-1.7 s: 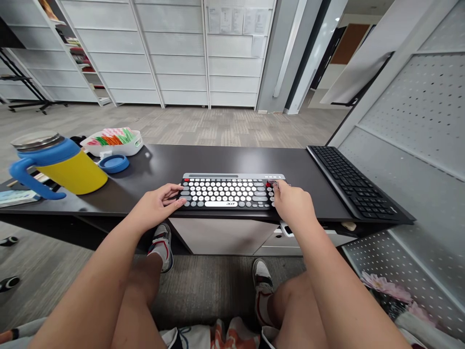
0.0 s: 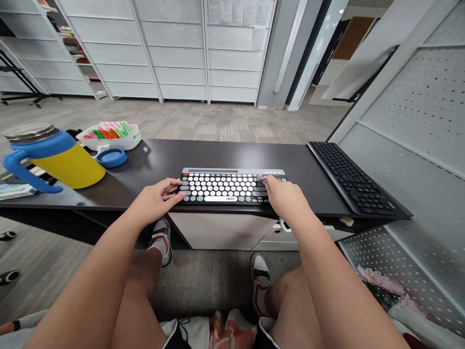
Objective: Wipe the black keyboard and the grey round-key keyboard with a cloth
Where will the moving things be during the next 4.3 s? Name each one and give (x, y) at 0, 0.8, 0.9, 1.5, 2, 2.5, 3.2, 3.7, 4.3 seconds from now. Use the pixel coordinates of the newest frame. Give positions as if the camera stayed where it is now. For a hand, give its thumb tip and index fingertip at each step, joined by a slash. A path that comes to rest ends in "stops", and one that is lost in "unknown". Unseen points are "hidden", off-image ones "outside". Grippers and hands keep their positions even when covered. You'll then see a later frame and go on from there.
purple striped cloth: (263, 179) (263, 186) (264, 189) (272, 205) (294, 178) (280, 182) (270, 196) (273, 204) (302, 175)
left hand: (186, 195)/(183, 185) (191, 207)/(186, 185) stops
right hand: (267, 184)/(266, 184) (271, 192)/(269, 188) (272, 195)/(269, 190) (283, 204)/(281, 209) (299, 179)/(295, 180) (280, 190)/(279, 190) (278, 201)/(271, 197) (284, 213)/(278, 210) (305, 181)/(301, 175)

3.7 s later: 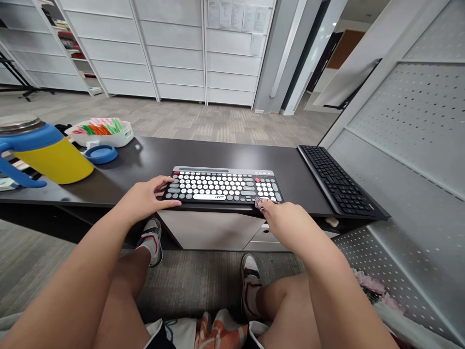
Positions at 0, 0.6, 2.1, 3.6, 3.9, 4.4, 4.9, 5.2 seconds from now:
purple striped cloth: (259, 204) (288, 177) (295, 184) (288, 186) (277, 189) (259, 197) (260, 193) (297, 178)
right hand: (269, 212)/(265, 209) (290, 182)/(288, 176) (295, 189)/(293, 185) (293, 185)/(290, 189) (281, 190)/(281, 198) (263, 201)/(264, 200) (265, 195)/(263, 196) (297, 182)/(297, 182)

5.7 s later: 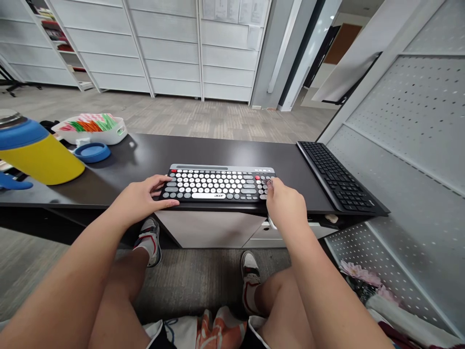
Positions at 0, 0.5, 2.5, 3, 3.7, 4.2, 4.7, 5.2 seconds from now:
grey round-key keyboard: (222, 183) (222, 184) hidden (211, 188) (209, 181) stops
purple striped cloth: (270, 182) (268, 184) (280, 185) (282, 182) (283, 179) (282, 182) (305, 179) (284, 178)
right hand: (271, 187)/(270, 186) (270, 187)/(268, 185) (286, 175)/(282, 176) (293, 174)/(290, 174) (294, 172)/(290, 172) (292, 174)/(288, 174) (315, 169)/(307, 173) (281, 175)/(274, 179)

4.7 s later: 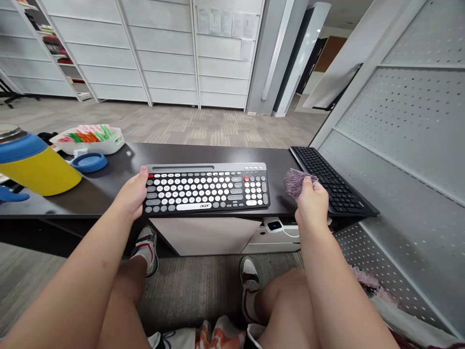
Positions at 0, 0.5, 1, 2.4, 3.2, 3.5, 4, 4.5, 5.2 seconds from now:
purple striped cloth: (296, 183) (276, 183) (268, 182) (229, 177) (187, 184) (173, 186) (145, 195) (200, 164) (216, 171)
left hand: (147, 169)/(160, 172) (147, 169)/(160, 173) (148, 169)/(160, 172) (146, 169)/(159, 172) (143, 169)/(158, 173) (140, 169)/(157, 173) (133, 169)/(156, 175) stops
right hand: (305, 173)/(298, 178) (272, 180)/(267, 184) (268, 186)/(264, 177) (230, 186)/(225, 176) (190, 189)/(187, 179) (176, 190)/(175, 181) (150, 198)/(148, 189) (199, 164)/(201, 159) (216, 177)/(219, 172)

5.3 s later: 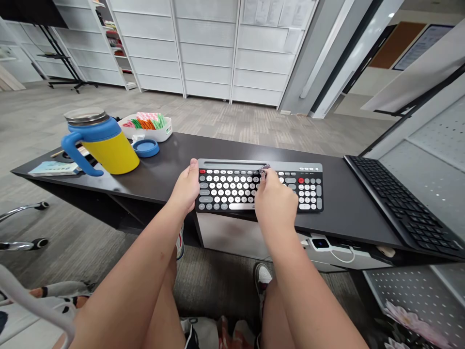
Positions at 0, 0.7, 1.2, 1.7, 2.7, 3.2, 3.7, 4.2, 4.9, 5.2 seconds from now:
purple striped cloth: (264, 171) (205, 178) (191, 181) (197, 204) (236, 219) (293, 180) (260, 180) (206, 188) (208, 214) (213, 224)
left hand: (196, 158)/(209, 165) (195, 158)/(207, 171) (180, 157)/(205, 170) (204, 163)/(210, 171) stops
right hand: (266, 179)/(264, 172) (209, 186)/(207, 175) (197, 191)/(191, 181) (206, 206)/(195, 200) (246, 209)/(234, 208) (298, 186)/(295, 177) (265, 192)/(262, 177) (215, 195)/(209, 181) (217, 219)/(204, 211) (221, 231)/(208, 225)

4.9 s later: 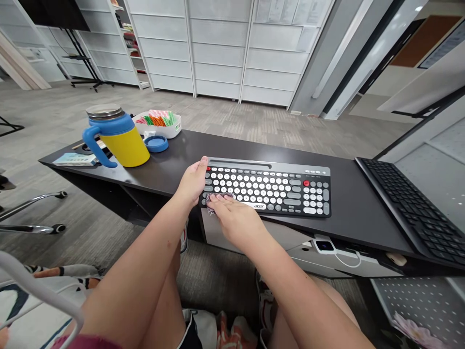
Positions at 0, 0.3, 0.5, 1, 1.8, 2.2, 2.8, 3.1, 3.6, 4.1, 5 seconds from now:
purple striped cloth: (211, 207) (216, 217) (228, 238) (306, 186) (226, 191) (232, 204) (288, 204) (334, 184) (272, 184) (245, 193) (251, 216)
right hand: (220, 212)/(208, 204) (224, 224)/(211, 218) (234, 228)/(220, 222) (311, 190)/(306, 185) (233, 199)/(226, 186) (243, 209)/(227, 203) (299, 195)/(285, 191) (337, 186)/(331, 179) (275, 192)/(272, 180) (252, 201)/(241, 192) (261, 220)/(244, 214)

